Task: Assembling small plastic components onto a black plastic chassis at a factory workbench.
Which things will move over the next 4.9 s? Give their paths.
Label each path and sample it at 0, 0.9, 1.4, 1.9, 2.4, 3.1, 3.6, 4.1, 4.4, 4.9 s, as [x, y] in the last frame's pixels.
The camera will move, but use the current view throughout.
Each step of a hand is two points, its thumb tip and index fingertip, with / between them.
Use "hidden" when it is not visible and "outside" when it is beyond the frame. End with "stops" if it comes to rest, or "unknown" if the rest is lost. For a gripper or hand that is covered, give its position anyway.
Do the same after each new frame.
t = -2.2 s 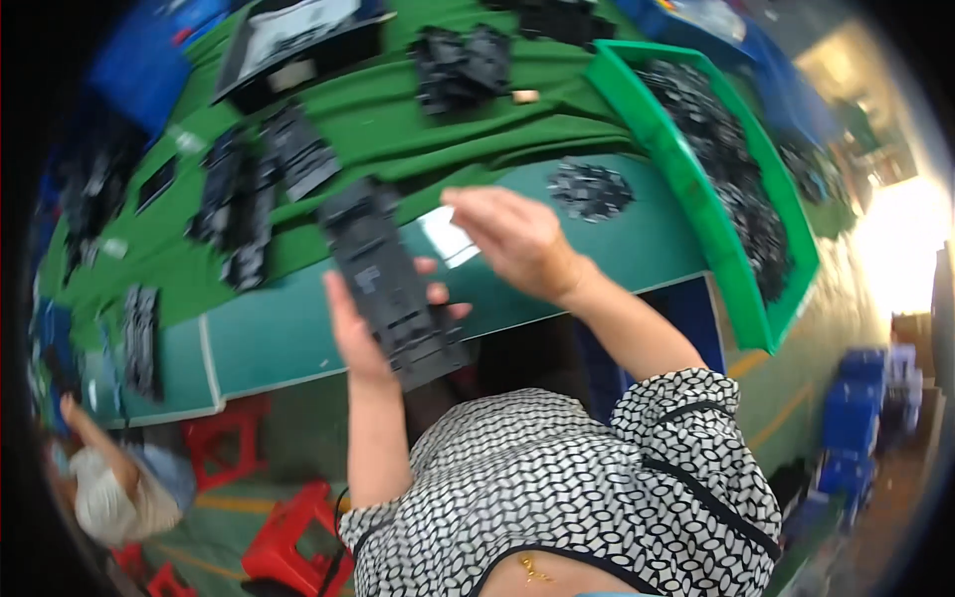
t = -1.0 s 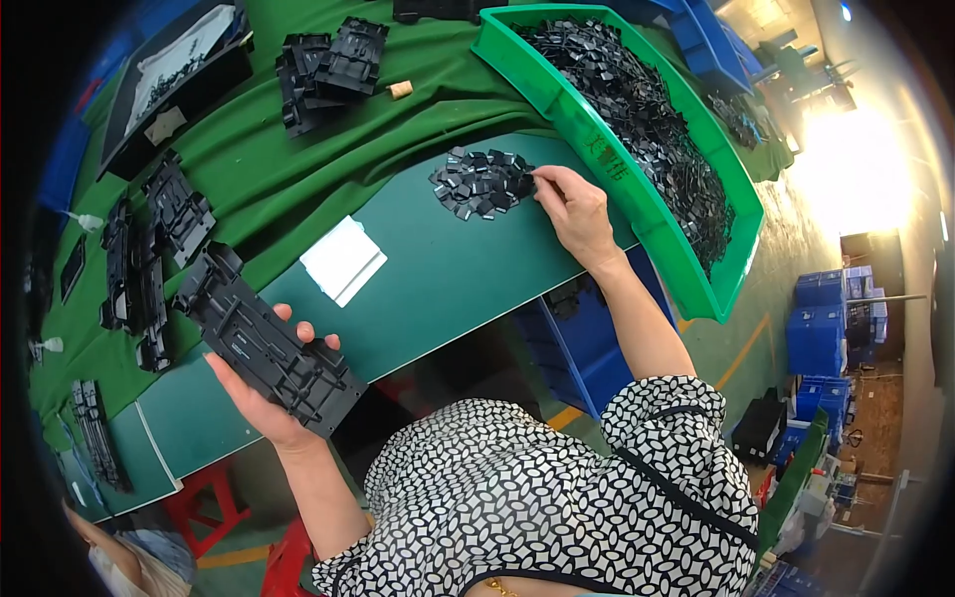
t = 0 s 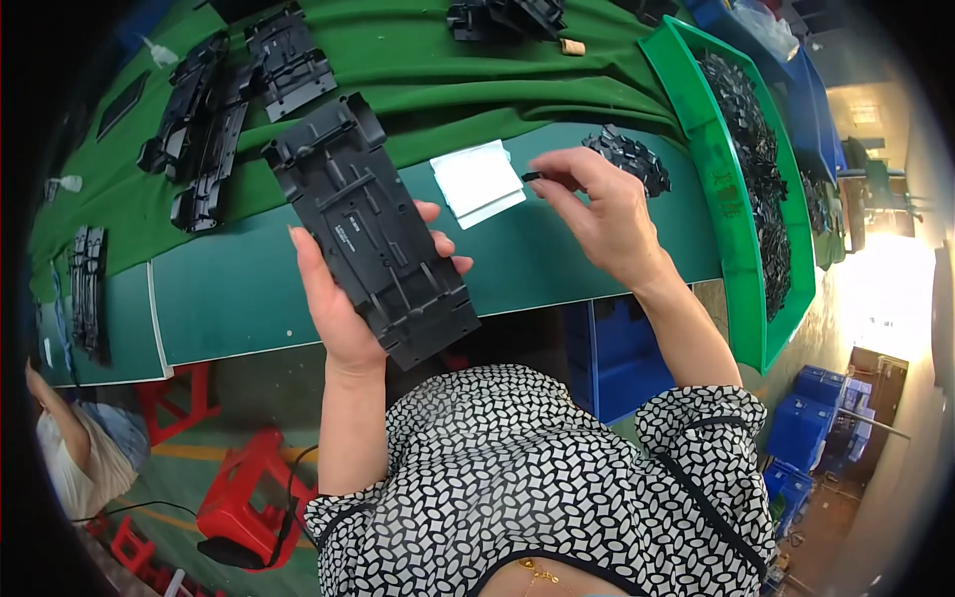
small black plastic clip: [531, 176] [487, 177] [490, 170] [486, 171] [485, 169] [487, 165] [484, 166] [485, 168] [493, 159] [490, 307]
right hand: [546, 186]/[539, 172] [518, 183]/[501, 170] [524, 178]/[507, 166] [521, 181]/[504, 167] [515, 172]/[500, 162] [502, 172]/[502, 158] [502, 173]/[503, 158] [506, 174]/[502, 163] [513, 168]/[511, 156] [523, 315]/[508, 309]

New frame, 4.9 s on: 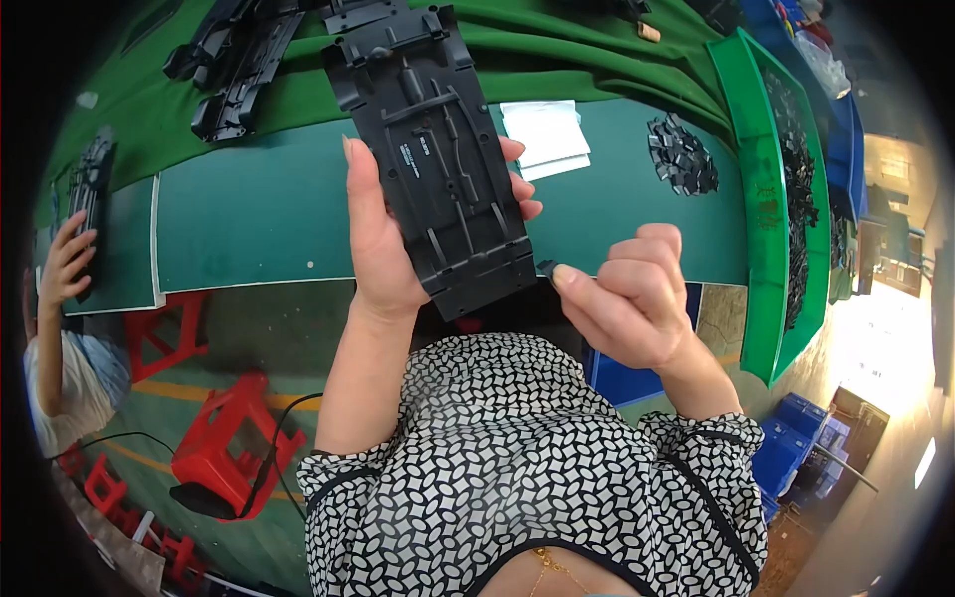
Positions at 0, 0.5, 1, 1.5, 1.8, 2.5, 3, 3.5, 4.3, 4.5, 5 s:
black plastic toy car chassis: [434, 158] [434, 156] [434, 157] [430, 156] [427, 164] [423, 159] [405, 170] [412, 187] [412, 189] [415, 186] [428, 171]
small black plastic clip: [546, 269] [528, 264] [522, 259] [520, 264] [519, 266] [515, 254] [518, 268] [509, 267] [506, 267] [506, 265] [543, 266]
left hand: [337, 145]/[486, 119] [328, 152]/[484, 120] [321, 160]/[484, 122] [315, 167]/[483, 127] [308, 182]/[486, 130] [302, 190]/[471, 131] [288, 223]/[463, 133] [286, 242]/[458, 143] [284, 250]/[462, 158] [286, 248]/[469, 158] [298, 220]/[455, 130]
right hand: [577, 283]/[571, 273] [553, 283]/[546, 276] [550, 289]/[537, 271] [546, 294]/[530, 276] [544, 288]/[542, 285] [547, 292]/[534, 268] [535, 283]/[523, 295] [515, 277]/[508, 297] [512, 278]/[500, 298] [512, 279]/[502, 296] [521, 292]/[514, 304]

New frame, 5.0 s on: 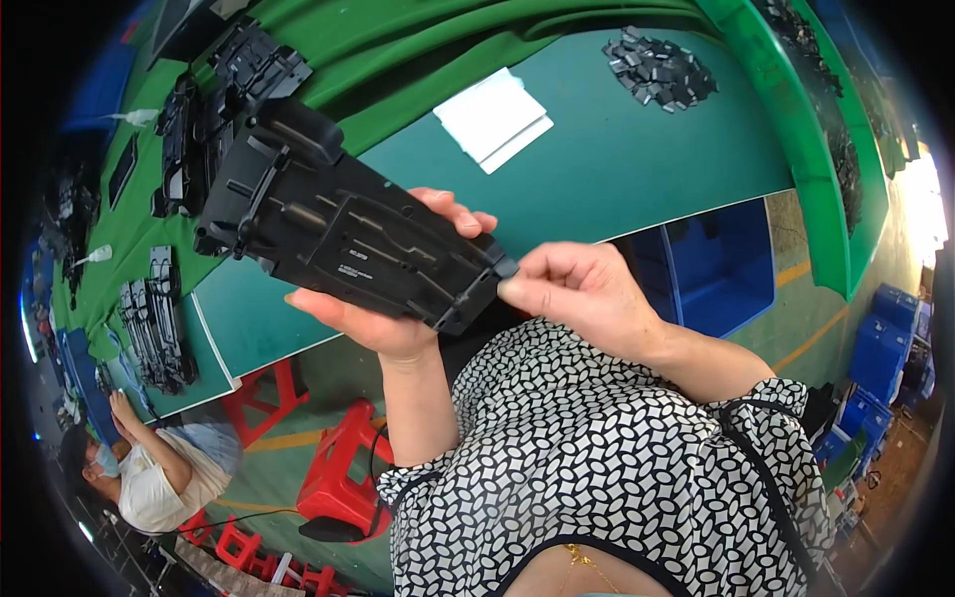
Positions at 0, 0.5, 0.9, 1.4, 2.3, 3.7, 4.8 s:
black plastic toy car chassis: [358, 234] [355, 230] [362, 223] [364, 222] [367, 212] [358, 212] [358, 212]
small black plastic clip: hidden hidden [688, 80] [695, 92] [678, 99] [483, 112] [483, 114]
left hand: [283, 317]/[355, 193] [279, 271]/[338, 180] [282, 261]/[341, 175] [282, 260]/[344, 175] [287, 253]/[369, 167] [283, 264]/[398, 163] [281, 263]/[392, 162]
right hand: [511, 292]/[514, 302] [706, 123]/[711, 122] [700, 94]/[698, 82] [707, 105]/[709, 98] [682, 109]/[680, 100] [505, 109]/[495, 100] [501, 110]/[498, 100]

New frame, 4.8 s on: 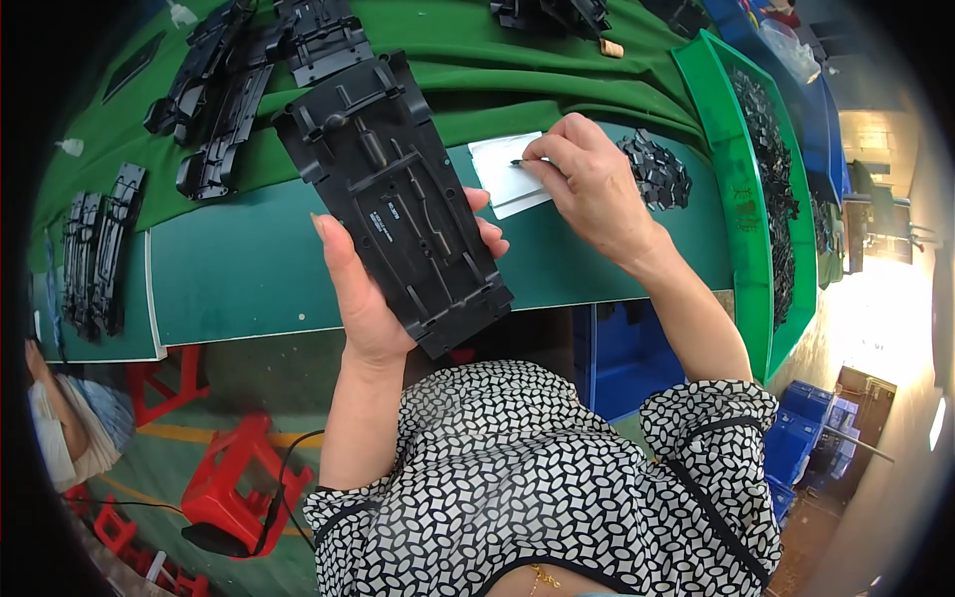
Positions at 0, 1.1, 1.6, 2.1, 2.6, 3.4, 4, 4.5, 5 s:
black plastic toy car chassis: [397, 206] [363, 249] [358, 254] [360, 255] [359, 258] [352, 264] [350, 265] [329, 279] [350, 267]
small black plastic clip: [518, 163] [454, 333] [445, 328] [446, 327] [445, 328] [438, 326] [432, 332] [424, 340] [432, 345]
left hand: [291, 226]/[446, 173] [316, 207]/[450, 154] [321, 208]/[454, 155] [326, 208]/[453, 152] [325, 215]/[456, 154] [326, 223]/[459, 163] [326, 224]/[458, 162] [314, 248]/[450, 165] [294, 277]/[436, 170]
right hand: [536, 165]/[536, 155] [491, 352]/[469, 335] [482, 348]/[459, 330] [480, 347]/[460, 330] [481, 347]/[460, 332] [476, 343]/[452, 326] unknown

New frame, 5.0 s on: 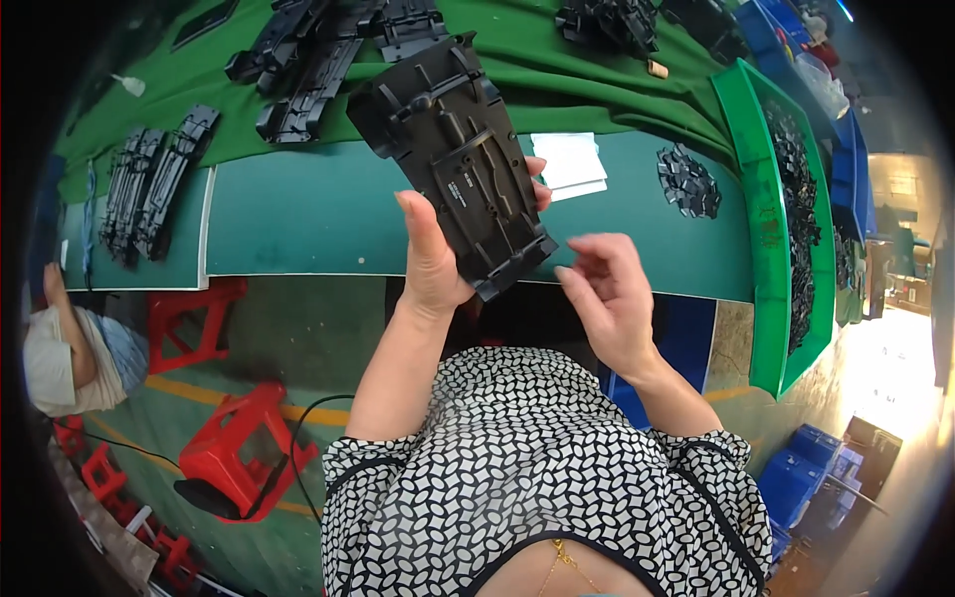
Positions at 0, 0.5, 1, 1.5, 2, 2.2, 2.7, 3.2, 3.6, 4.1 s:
black plastic toy car chassis: [463, 167] [467, 167] [467, 164] [449, 161] [464, 177] [535, 82] [636, 15] [640, 22] stops
black plastic toy car chassis: [407, 21] [407, 21] [407, 21] [407, 21] [407, 21] [407, 21] [407, 21] [403, 12] [457, 17] [459, 168]
left hand: [377, 202]/[506, 144] [414, 211]/[499, 136] [415, 215]/[498, 136] [360, 187]/[477, 125] [370, 175]/[478, 139] [383, 166]/[468, 127] [407, 162]/[486, 128] [415, 158]/[490, 129] [424, 162]/[496, 136] [360, 166]/[474, 125]
right hand: [562, 277]/[564, 251] [505, 282]/[493, 305] [497, 280]/[491, 297] [528, 287]/[523, 303] [555, 265]/[544, 275] [626, 176]/[619, 185] [670, 45]/[662, 51] [445, 46]/[451, 59] [518, 63]/[518, 72] [541, 262]/[534, 273]

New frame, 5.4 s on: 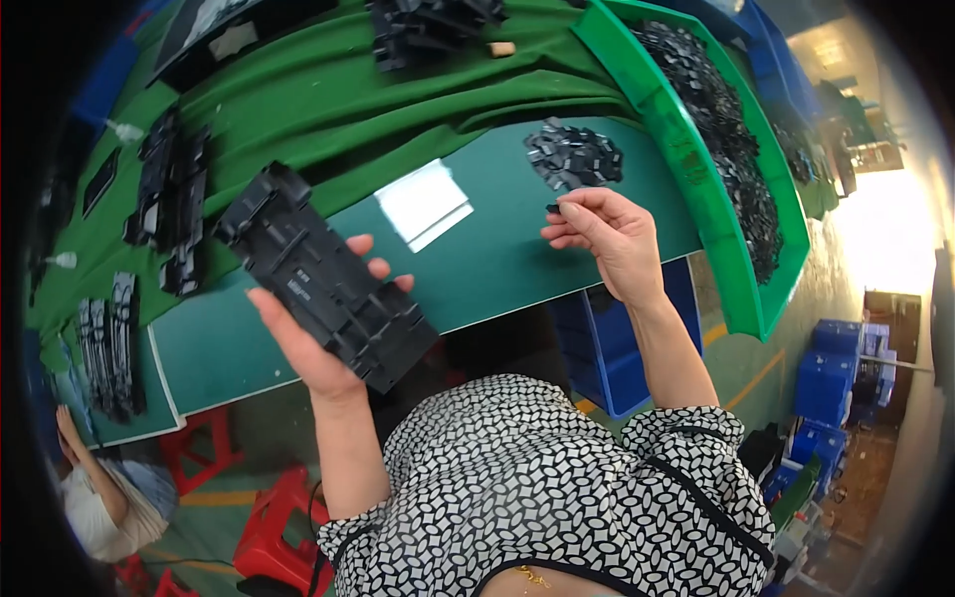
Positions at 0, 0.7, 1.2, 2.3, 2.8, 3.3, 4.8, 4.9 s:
black plastic toy car chassis: [324, 278] [297, 284] [295, 285] [295, 287] [292, 295] [293, 297] [278, 310] [279, 309]
small black plastic clip: [554, 207] [431, 189] [426, 182] [421, 189] [433, 299] [432, 316] [421, 319] [422, 318]
left hand: [247, 302]/[320, 229] [251, 299]/[328, 224] [254, 297]/[331, 223] [250, 302]/[326, 224] [246, 301]/[323, 221] [243, 305]/[336, 224] [243, 335]/[347, 236] [243, 334]/[348, 235]
right hand: [570, 207]/[559, 199] [443, 190]/[441, 180] [443, 186]/[441, 179] [444, 187]/[439, 180] [461, 301]/[442, 292] [466, 332]/[444, 319] [455, 334]/[438, 326] [456, 334]/[439, 325]

